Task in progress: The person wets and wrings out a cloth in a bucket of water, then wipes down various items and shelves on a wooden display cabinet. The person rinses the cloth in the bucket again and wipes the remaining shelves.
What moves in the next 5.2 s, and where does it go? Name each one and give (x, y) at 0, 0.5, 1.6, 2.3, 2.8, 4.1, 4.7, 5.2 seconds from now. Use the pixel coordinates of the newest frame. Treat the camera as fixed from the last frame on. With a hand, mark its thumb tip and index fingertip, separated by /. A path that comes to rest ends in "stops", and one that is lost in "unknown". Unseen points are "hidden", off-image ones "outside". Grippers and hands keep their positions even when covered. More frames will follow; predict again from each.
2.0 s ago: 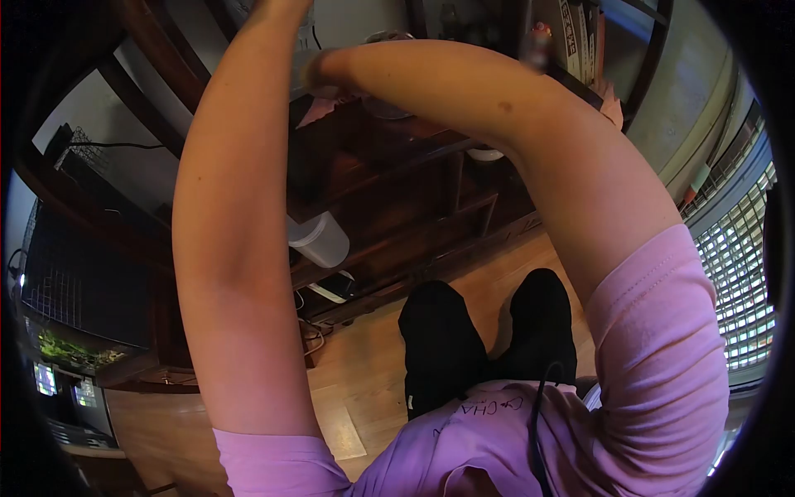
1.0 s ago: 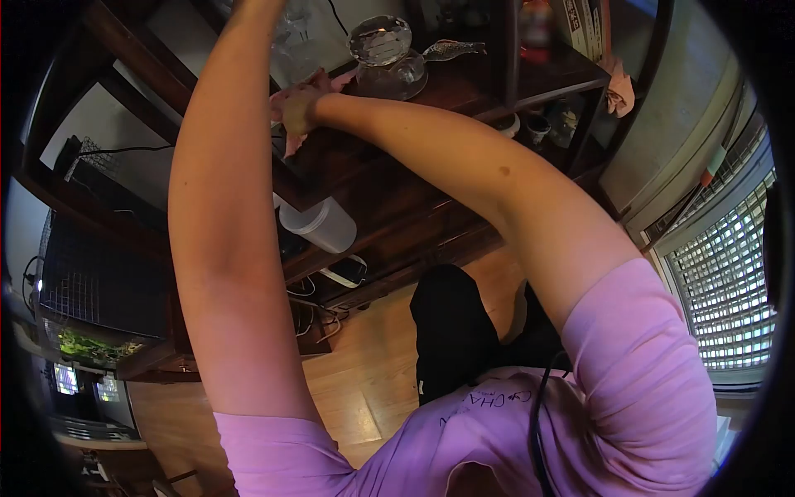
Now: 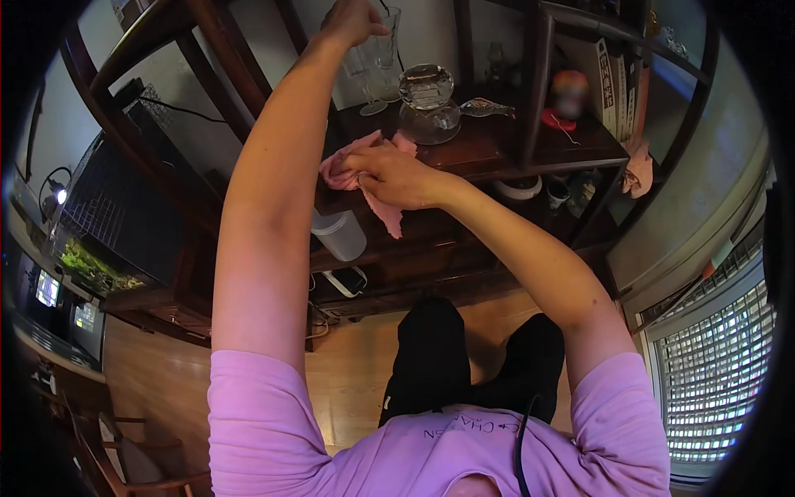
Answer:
pink cleaning cloth: (369, 171) (366, 174) (374, 169) (374, 169) (374, 169) (431, 163) (518, 250) (549, 196)
clear champagne flute: (365, 75) (357, 79) (358, 73) (360, 88) (347, 79) stops
clear champagne flute: (389, 43) (389, 43) (399, 55) (384, 67) (385, 57) stops
left hand: (384, 32)/(370, 24) (395, 33)/(382, 29) (364, 32)/(344, 16) (345, 28)/(336, 17) (345, 25)/(336, 13) (495, 170)/(485, 158) (485, 243)/(505, 231) (427, 273)/(436, 262)
right hand: (363, 184)/(339, 175) (363, 185)/(339, 174) (383, 19)/outside (361, 40)/(372, 30) (397, 21)/outside (493, 166)/(487, 121) (523, 266)/(525, 238) (558, 199)/(557, 169)

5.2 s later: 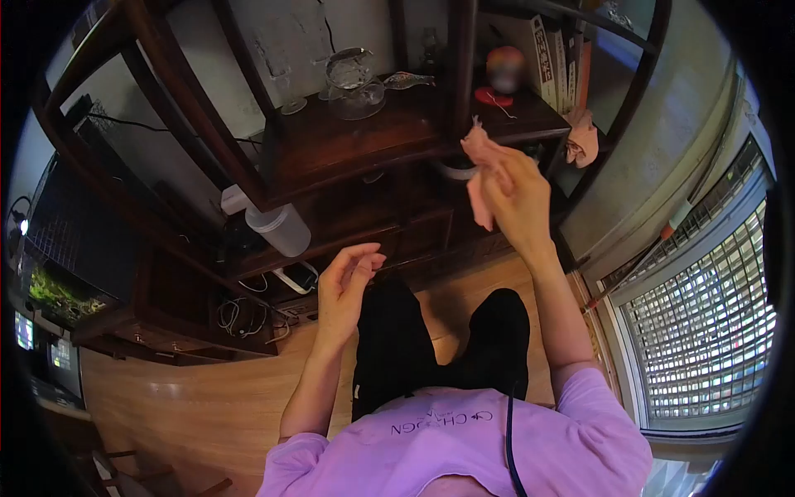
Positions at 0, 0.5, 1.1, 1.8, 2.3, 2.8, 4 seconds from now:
pink cleaning cloth: (482, 168) (370, 141) (280, 179) (472, 147) (554, 204) (462, 275) (422, 204)
translucent plastic container: (281, 227) (274, 225) (192, 182) (291, 108) stops
left hand: (368, 257)/(376, 246) (286, 233)/(242, 211) (184, 185)/(151, 181) (268, 114)/(253, 80) (221, 246)/(220, 230) (411, 271)/(415, 276) (333, 179)/(340, 168)
right hand: (494, 171)/(490, 142) (398, 174)/(387, 147) (287, 193)/(286, 177) (471, 169)/(468, 143) (555, 210)/(558, 198) (516, 252)/(500, 239) (416, 158)/(431, 140)

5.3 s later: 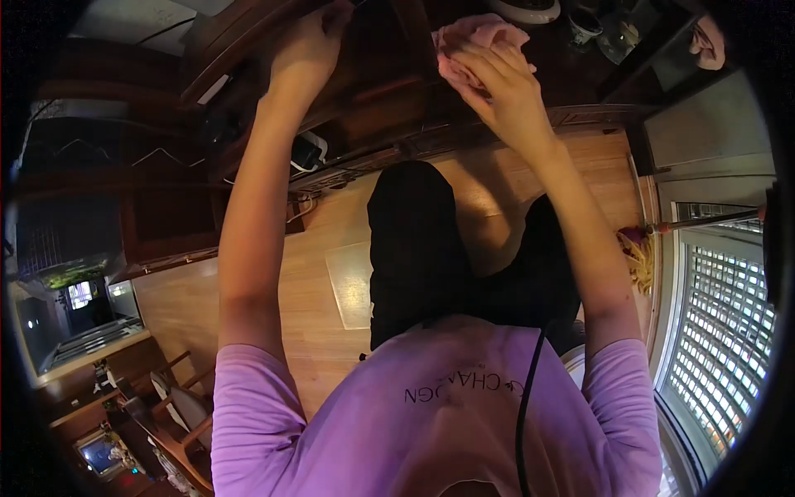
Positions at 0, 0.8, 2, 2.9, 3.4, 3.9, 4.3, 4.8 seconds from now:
pink cleaning cloth: (478, 43) (373, 77) (170, 137) (230, 162) (216, 144) (270, 97) (162, 99) (249, 87)
rounded black device: (221, 127) (221, 127) (221, 127) (232, 118) (173, 93) (219, 113) (219, 127) (219, 127)
white and black boxy device: (214, 88) (214, 88) (214, 88) (214, 88) (214, 88) (214, 88) (214, 88) (216, 72)
small aquarium net: (356, 5) (354, 246) (378, 243) stops
left hand: (348, 14)/(345, 1) (347, 253)/(347, 250) (201, 243)/(199, 235) (211, 138)/(218, 98) (188, 120)/(171, 81) (213, 147)/(203, 100) (203, 129)/(192, 114) (198, 91)/(189, 67)
right hand: (464, 79)/(456, 50) (349, 41)/(352, 20) (152, 117)/(156, 112) (268, 155)/(235, 155) (231, 171)/(211, 158) (275, 100)/(271, 89) (164, 96)/(150, 92) (239, 86)/(243, 85)

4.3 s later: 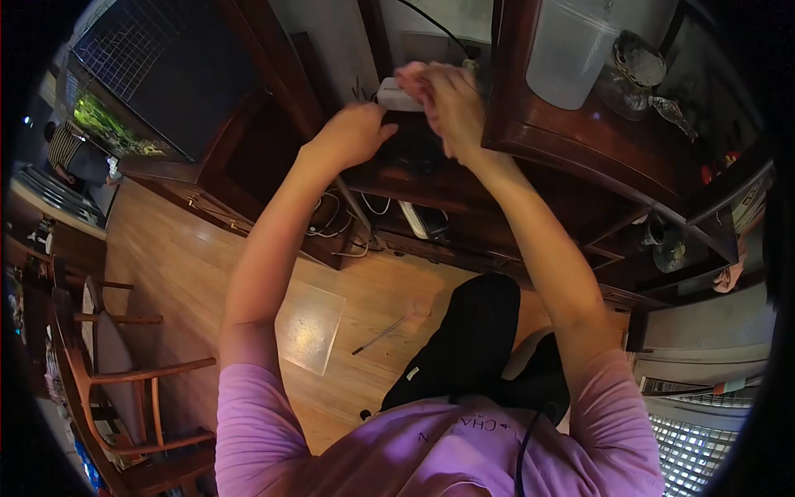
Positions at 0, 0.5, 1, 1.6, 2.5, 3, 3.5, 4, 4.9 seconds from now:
pink cleaning cloth: (420, 87) (470, 149) (433, 123) (406, 102) (480, 146) (490, 136) (496, 136) (487, 114) (531, 199)
white and black boxy device: (397, 94) (419, 95) (407, 58) (409, 57) (420, 100) hidden hidden hidden hidden
left hand: (392, 137)/(386, 112) (400, 97)/(405, 67) (407, 84)/(408, 45) (403, 81)/(392, 46) (423, 115)/(422, 88) (499, 93)/(503, 74) (568, 98)/(545, 69) (497, 94)/(520, 66) (563, 99)/(525, 80)
right hand: (423, 86)/(417, 68) (471, 143)/(459, 139) (463, 135)/(452, 139) (408, 117)/(402, 100) (486, 178)/(483, 151) (466, 171)/(474, 147) (479, 176)/(476, 159) (475, 140)/(484, 124) (517, 164)/(521, 156)

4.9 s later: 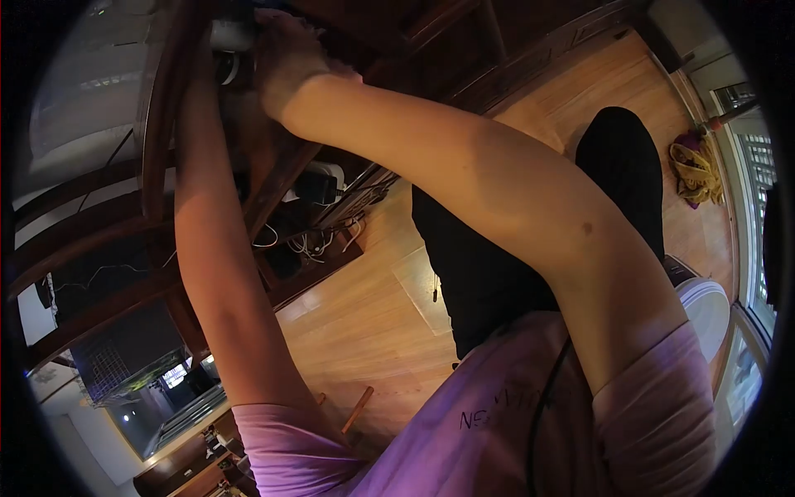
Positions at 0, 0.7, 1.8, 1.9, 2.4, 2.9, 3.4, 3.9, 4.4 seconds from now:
pink cleaning cloth: (342, 72) (285, 64) hidden hidden hidden (347, 12) hidden hidden hidden
small aquarium net: (436, 286) (436, 286) (436, 286) (436, 286) (436, 286) (436, 286) (436, 286) (435, 242) (246, 296)
left hand: (214, 8)/(206, 34) outside outside outside (220, 28)/(207, 18) (346, 246)/(341, 234) (362, 289)/(358, 288) (439, 264)/(437, 261) (290, 292)/(273, 277)
right hand: (275, 85)/(280, 67) (284, 87)/(281, 64) (303, 22)/(305, 11) (324, 23)/(328, 12) (327, 24)/(330, 12) (324, 57)/(322, 41) (292, 110)/(329, 91) (284, 119)/(318, 97) (363, 166)/(402, 151)

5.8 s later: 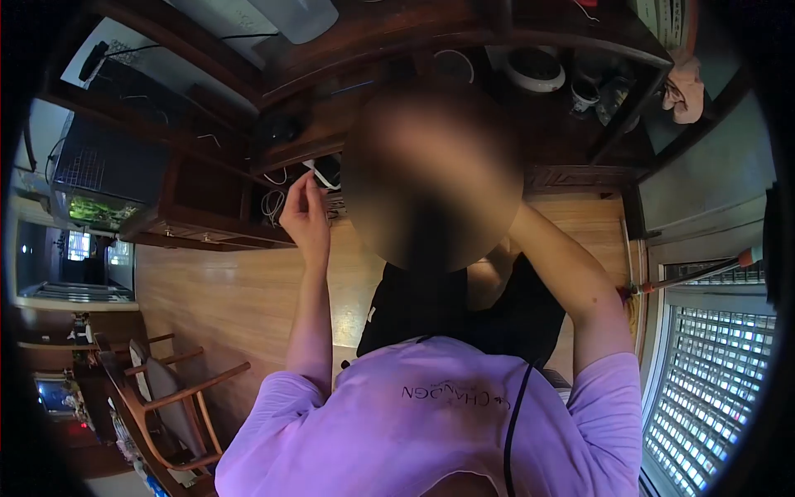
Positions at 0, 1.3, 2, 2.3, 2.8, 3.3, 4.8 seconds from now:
pink cleaning cloth: hidden (552, 153) (517, 123) (492, 96) (506, 123) (546, 143) (550, 132)
left hand: (311, 181)/(315, 171) (429, 246)/(424, 217) (415, 181)/(420, 178) (391, 121)/(394, 114) (535, 163)/(544, 154) (527, 58)/(515, 72) (522, 45)/(515, 63)
right hand: (428, 151)/(404, 128) (570, 140)/(566, 124) (504, 119)/(508, 101) (486, 99)/(494, 83) (496, 142)/(488, 128) (516, 143)/(520, 123) (534, 119)/(548, 108)

